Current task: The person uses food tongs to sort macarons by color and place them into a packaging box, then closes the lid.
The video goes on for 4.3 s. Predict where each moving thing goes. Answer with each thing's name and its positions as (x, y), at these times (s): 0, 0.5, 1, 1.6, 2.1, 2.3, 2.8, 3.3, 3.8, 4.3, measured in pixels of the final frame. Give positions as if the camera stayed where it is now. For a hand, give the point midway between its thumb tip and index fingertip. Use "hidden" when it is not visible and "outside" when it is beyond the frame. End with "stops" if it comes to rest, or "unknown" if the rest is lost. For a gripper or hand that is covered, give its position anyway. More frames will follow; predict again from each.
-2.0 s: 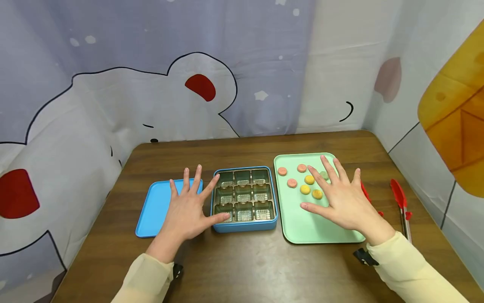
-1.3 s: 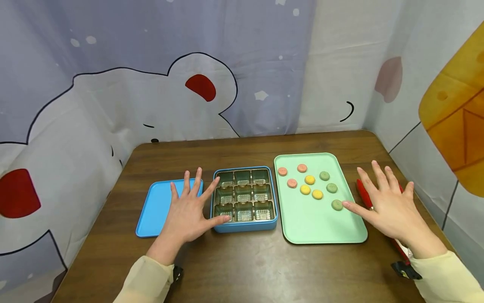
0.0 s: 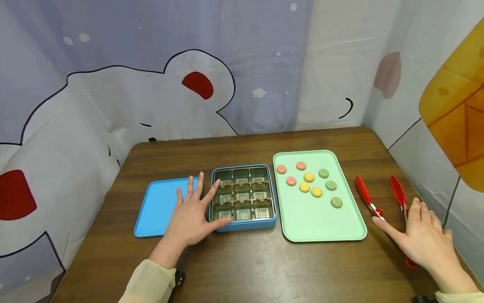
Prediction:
red food tongs: (389, 215) (390, 215) (393, 210) (401, 202) (386, 190) (377, 185) (347, 179) (331, 178) (321, 179) (321, 179)
right hand: (394, 207) (392, 212) (400, 210) (403, 204) (383, 200) (373, 196) (347, 190) (330, 187) (324, 189) (322, 190)

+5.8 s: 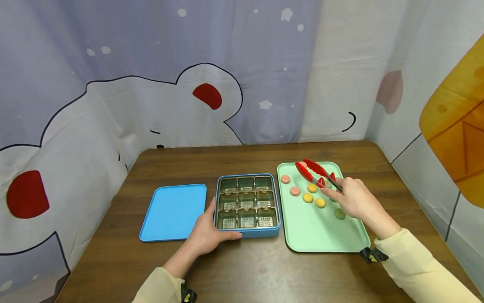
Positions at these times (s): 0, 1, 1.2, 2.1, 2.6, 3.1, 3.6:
red food tongs: (325, 181) (297, 177) (293, 177) (260, 187) (250, 192) (261, 186) (286, 176)
pink macaron: (303, 165) (272, 161) (267, 162) (236, 174) (227, 182) (229, 191) (229, 191)
right hand: (322, 192) (293, 192) (292, 192) (261, 200) (250, 204) (263, 199) (285, 189)

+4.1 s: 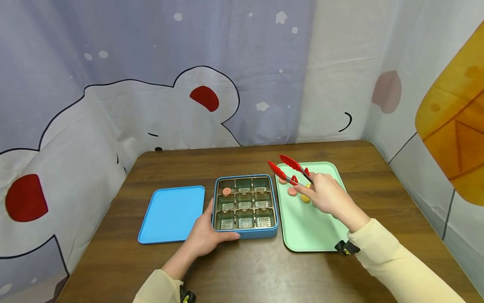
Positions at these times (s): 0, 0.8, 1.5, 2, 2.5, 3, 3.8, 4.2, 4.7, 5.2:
red food tongs: (299, 178) (303, 187) (303, 189) (305, 190) (307, 188) (310, 192) (312, 190) (312, 184) (301, 179) (281, 181)
pink macaron: (282, 180) (282, 180) (282, 180) (286, 177) (290, 176) (291, 182) (293, 178) (291, 171) (277, 165) (255, 167)
right hand: (296, 189) (303, 197) (304, 199) (304, 200) (307, 198) (310, 202) (312, 200) (312, 196) (299, 192) (283, 195)

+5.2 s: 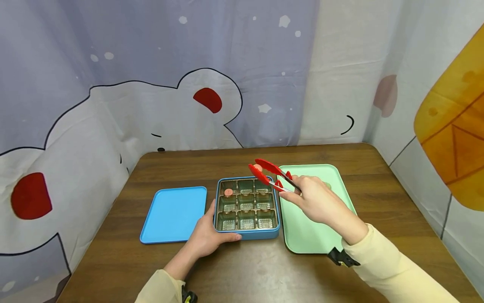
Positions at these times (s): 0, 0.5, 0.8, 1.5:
red food tongs: (283, 183) (262, 194) (255, 200) (251, 207)
pink macaron: (257, 168) (237, 180) (230, 188) (227, 208)
right hand: (285, 196) (264, 206) (256, 211) (253, 216)

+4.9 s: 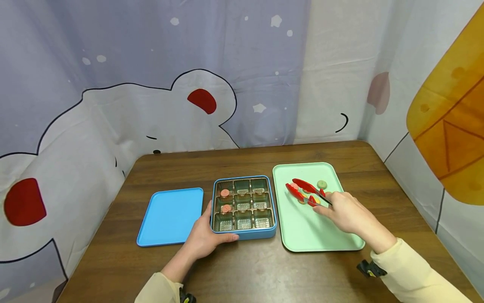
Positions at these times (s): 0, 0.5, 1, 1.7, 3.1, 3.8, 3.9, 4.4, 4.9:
red food tongs: (316, 199) (315, 192) (309, 190) (285, 196) (251, 221) (291, 201) (299, 197) (323, 193) (329, 197)
pink macaron: (294, 186) (291, 178) (283, 177) (259, 181) (225, 225) stops
right hand: (316, 210) (313, 204) (308, 202) (287, 208) (255, 230) (294, 211) (300, 208) (323, 203) (328, 209)

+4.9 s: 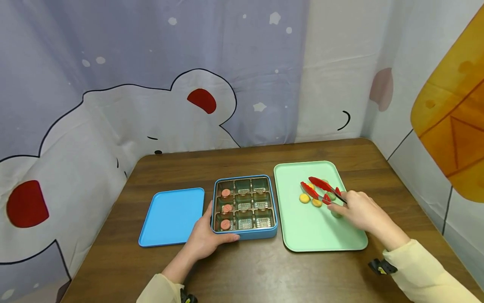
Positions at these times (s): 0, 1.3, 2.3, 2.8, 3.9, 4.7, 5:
red food tongs: (330, 196) (332, 196) (316, 180) (290, 175) (264, 191) (298, 188) (317, 196)
yellow macaron: (311, 187) (310, 183) (291, 166) (264, 162) (241, 192) stops
right hand: (330, 208) (329, 207) (317, 193) (290, 188) (265, 201) (300, 200) (318, 208)

